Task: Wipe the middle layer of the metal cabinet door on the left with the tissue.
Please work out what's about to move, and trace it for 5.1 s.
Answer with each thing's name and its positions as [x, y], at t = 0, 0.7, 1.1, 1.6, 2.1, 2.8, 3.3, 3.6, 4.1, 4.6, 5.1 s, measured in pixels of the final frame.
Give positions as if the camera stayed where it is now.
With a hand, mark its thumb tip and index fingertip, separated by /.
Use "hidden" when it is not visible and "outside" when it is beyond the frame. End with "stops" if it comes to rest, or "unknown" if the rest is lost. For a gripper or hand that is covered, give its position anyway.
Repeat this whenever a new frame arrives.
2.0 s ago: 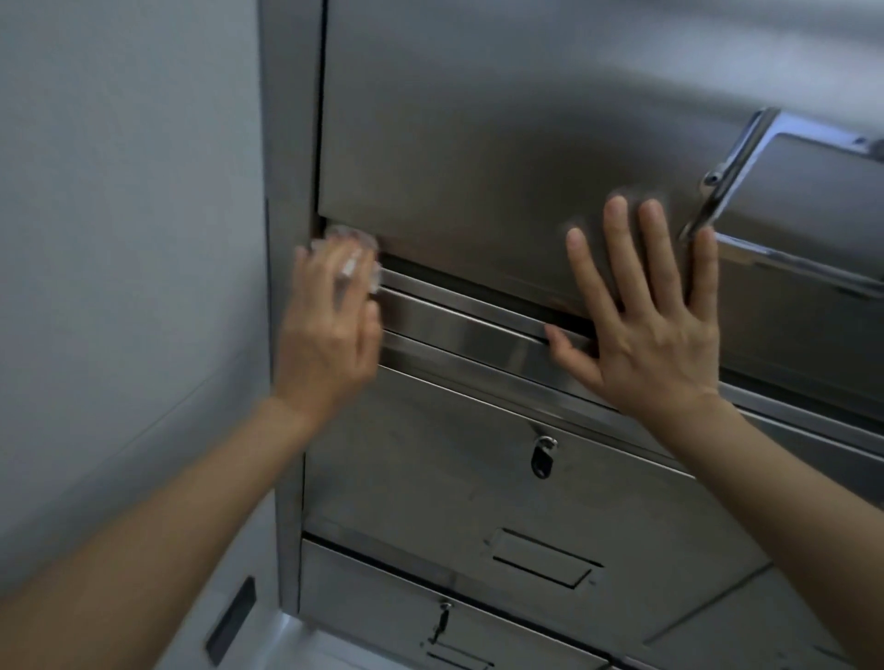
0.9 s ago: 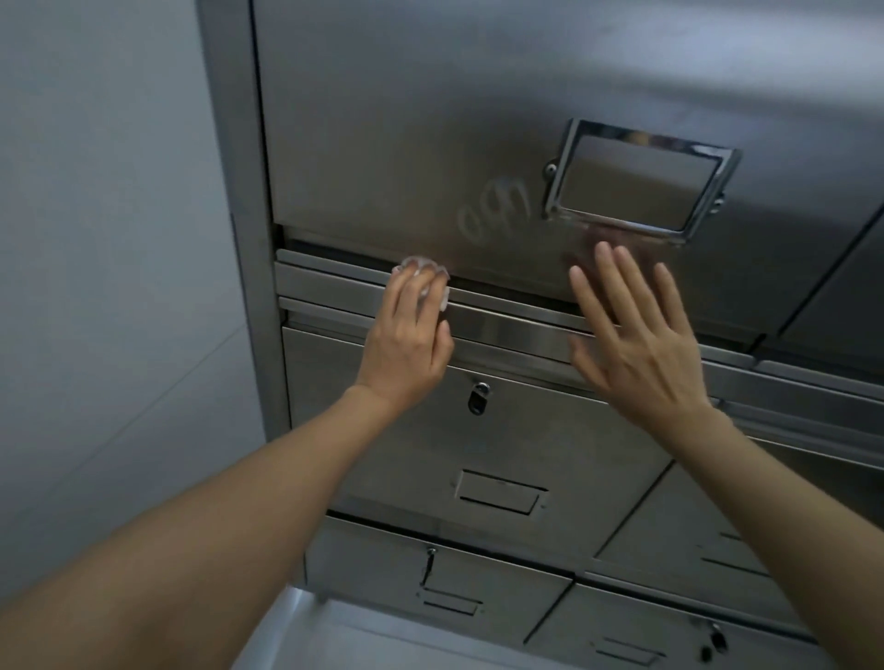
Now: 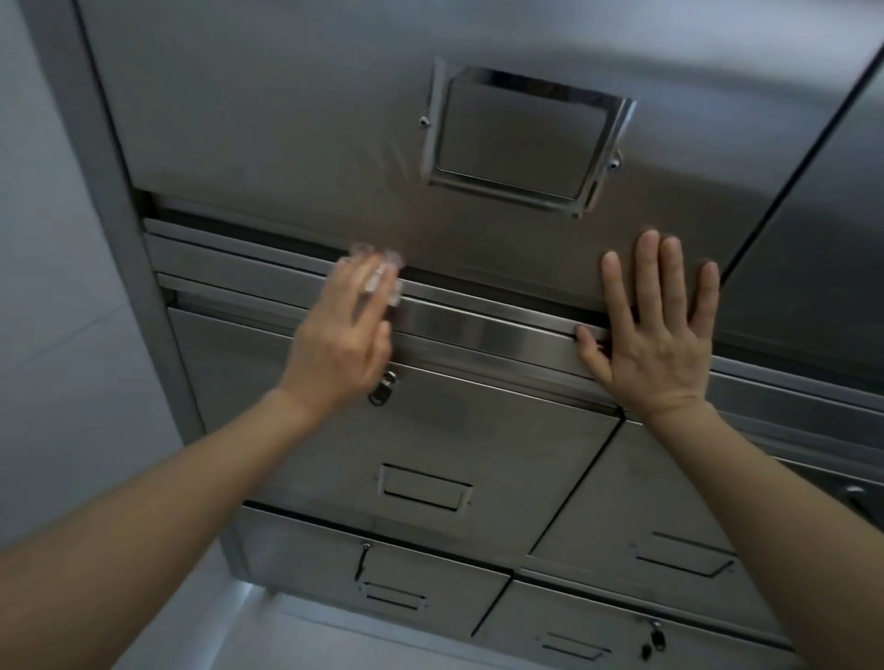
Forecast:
crumpled white tissue: [376, 276] [423, 285] [381, 276] [494, 302] [616, 327] [642, 340] [629, 335] [630, 344] [628, 336] [642, 336] [434, 472]
left hand: [382, 308]/[380, 261] [453, 321]/[440, 272] [397, 308]/[383, 261] [508, 340]/[502, 290] [642, 384]/[623, 323] [641, 379]/[637, 329] [602, 342]/[624, 326] [599, 339]/[625, 325] [617, 317]/[631, 302] [651, 322]/[652, 305] [437, 460]/[440, 442]
right hand: [582, 311]/[620, 246] [580, 313]/[612, 248] [578, 311]/[610, 246] [620, 316]/[647, 252] [721, 332]/[781, 272] [728, 333]/[788, 276] [725, 332]/[785, 275] [727, 333]/[787, 276] [723, 332]/[779, 274] [721, 340]/[781, 273] [528, 463]/[555, 403]

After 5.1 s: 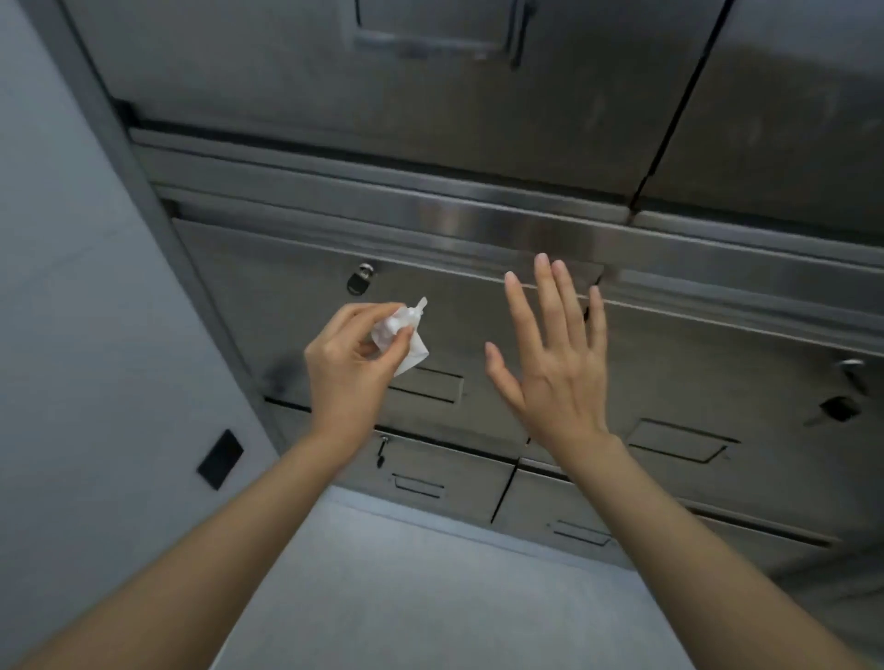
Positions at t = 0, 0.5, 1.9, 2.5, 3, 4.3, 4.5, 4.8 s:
crumpled white tissue: [402, 336] [329, 415] [326, 410] [275, 398] [288, 399] [380, 428] [381, 426] [381, 420]
left hand: [406, 327]/[405, 307] [333, 410]/[327, 399] [342, 434]/[331, 407] [301, 415]/[275, 394] [315, 419]/[295, 395] [393, 453]/[391, 421] [399, 450]/[389, 419] [404, 447]/[389, 419]
right hand: [495, 330]/[520, 269] [406, 420]/[415, 386] [413, 416]/[413, 401] [415, 415]/[414, 400] [416, 415]/[416, 400] [418, 431]/[419, 407] [471, 451]/[473, 430] [544, 468]/[564, 446]

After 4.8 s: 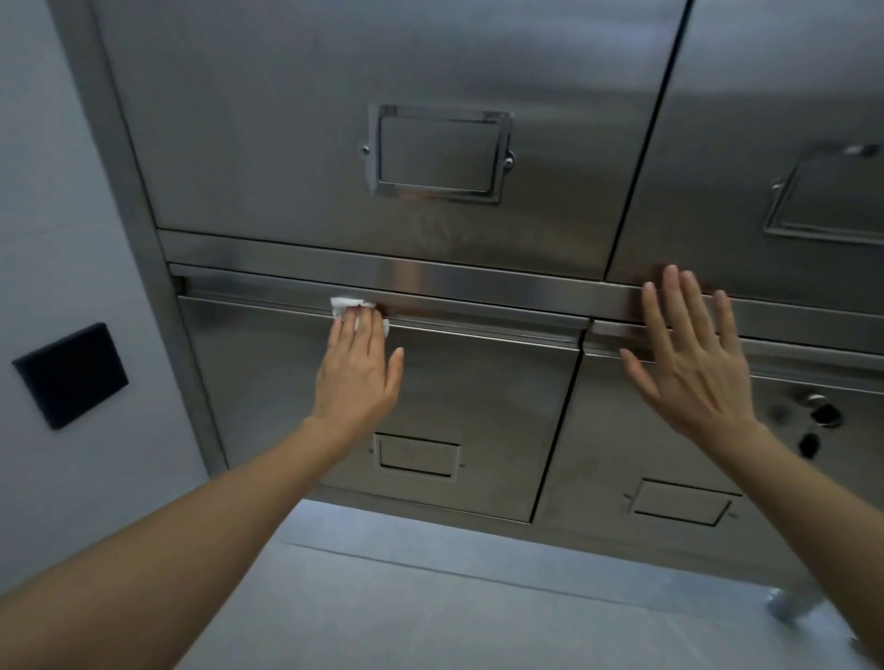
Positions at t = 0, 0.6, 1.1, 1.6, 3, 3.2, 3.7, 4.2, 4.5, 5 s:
crumpled white tissue: [358, 311] [384, 320] [401, 319] [410, 322] [517, 341] [519, 342] [520, 343] [548, 355] [583, 359] [632, 353]
left hand: [395, 348]/[369, 322] [432, 358]/[390, 315] [441, 356]/[402, 315] [455, 357]/[417, 320] [517, 351]/[527, 337] [508, 354]/[524, 331] [503, 354]/[513, 338] [544, 357]/[544, 343] [587, 364]/[579, 342] [594, 378]/[582, 315]
right hand: [624, 340]/[657, 277] [612, 345]/[649, 284] [615, 338]/[655, 281] [614, 339]/[654, 284] [614, 339]/[651, 282] [614, 341]/[650, 284] [618, 344]/[652, 284] [612, 352]/[627, 300] [588, 359]/[585, 333] [634, 359]/[651, 327]

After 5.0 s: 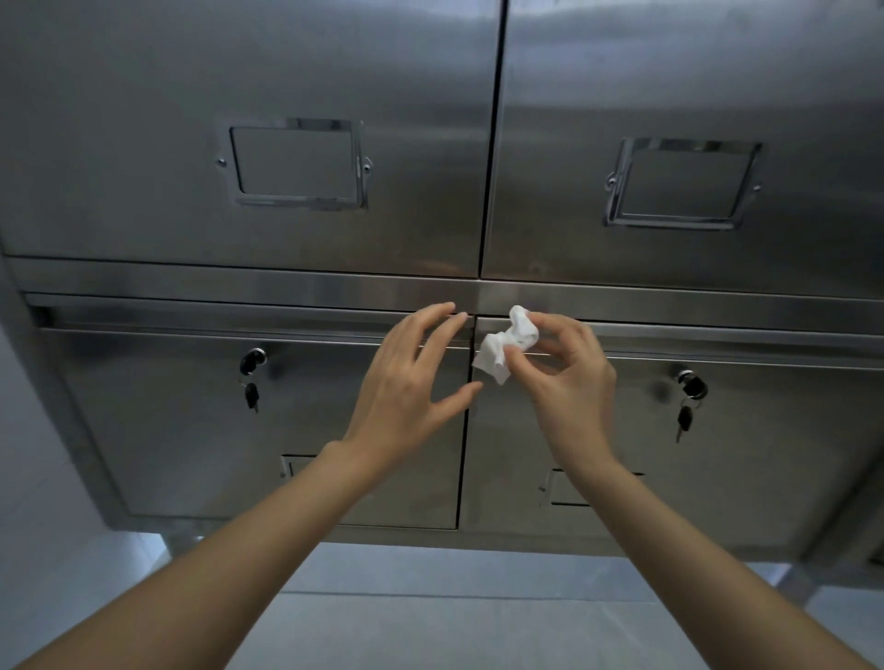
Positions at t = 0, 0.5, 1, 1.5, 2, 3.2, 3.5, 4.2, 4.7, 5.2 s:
crumpled white tissue: [506, 344] [495, 344] [495, 343] [528, 347] [610, 350] [675, 352] [691, 353] [787, 358] [720, 354] [708, 353]
left hand: [471, 372]/[455, 311] [450, 346]/[448, 295] [451, 346]/[447, 299] [448, 347]/[445, 300] [449, 347]/[446, 300] [554, 345]/[565, 289] [649, 345]/[685, 303] stops
right hand: [508, 349]/[520, 318] [506, 341]/[502, 347] [494, 366]/[502, 339] [520, 377]/[537, 342] [580, 383]/[612, 346] [650, 385]/[674, 346] [679, 380]/[686, 348] [758, 371]/[767, 349] [703, 378]/[711, 344] [683, 385]/[701, 345]

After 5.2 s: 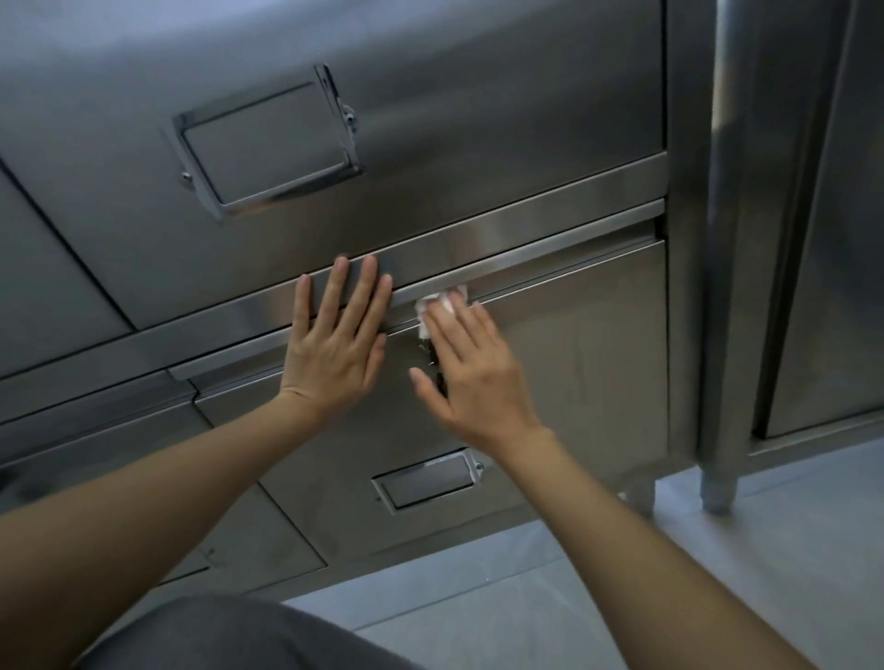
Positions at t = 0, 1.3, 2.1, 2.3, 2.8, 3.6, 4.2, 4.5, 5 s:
crumpled white tissue: [439, 308] [495, 292] [593, 253] [596, 256] [576, 262] [571, 306] outside outside hidden
left hand: [384, 327]/[384, 271] [380, 328]/[379, 272] [381, 327]/[379, 273] [381, 328]/[380, 273] [382, 326]/[378, 271] [387, 327]/[379, 269] [694, 443]/[685, 405] [877, 505]/[872, 485] outside
right hand: [419, 355]/[434, 300] [472, 337]/[492, 282] [575, 286]/[585, 249] [597, 267]/[617, 239] [563, 264]/[591, 243] [568, 324]/[584, 295] outside outside unknown

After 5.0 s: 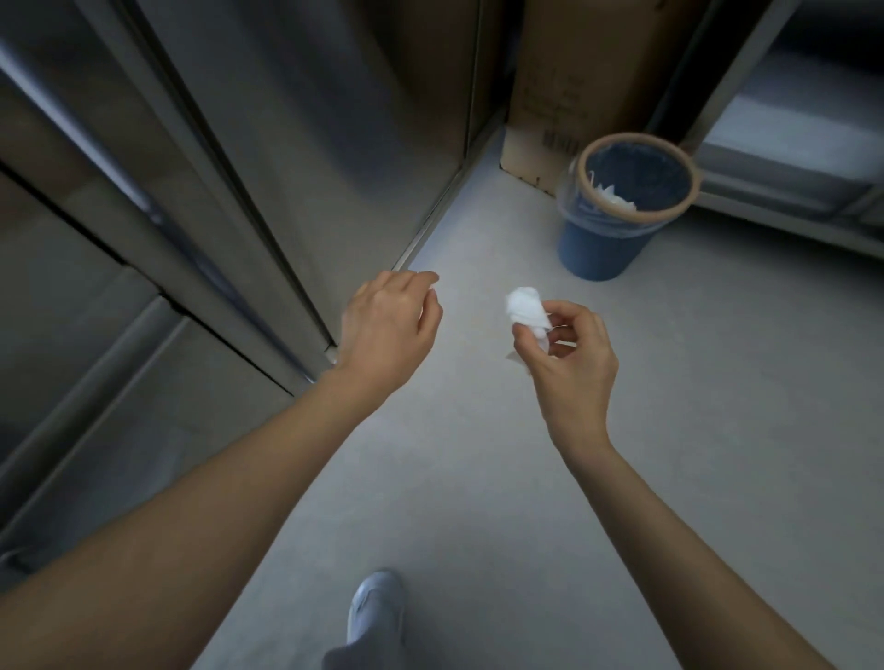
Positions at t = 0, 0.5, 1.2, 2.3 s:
crumpled white tissue: [528, 315] hidden hidden outside

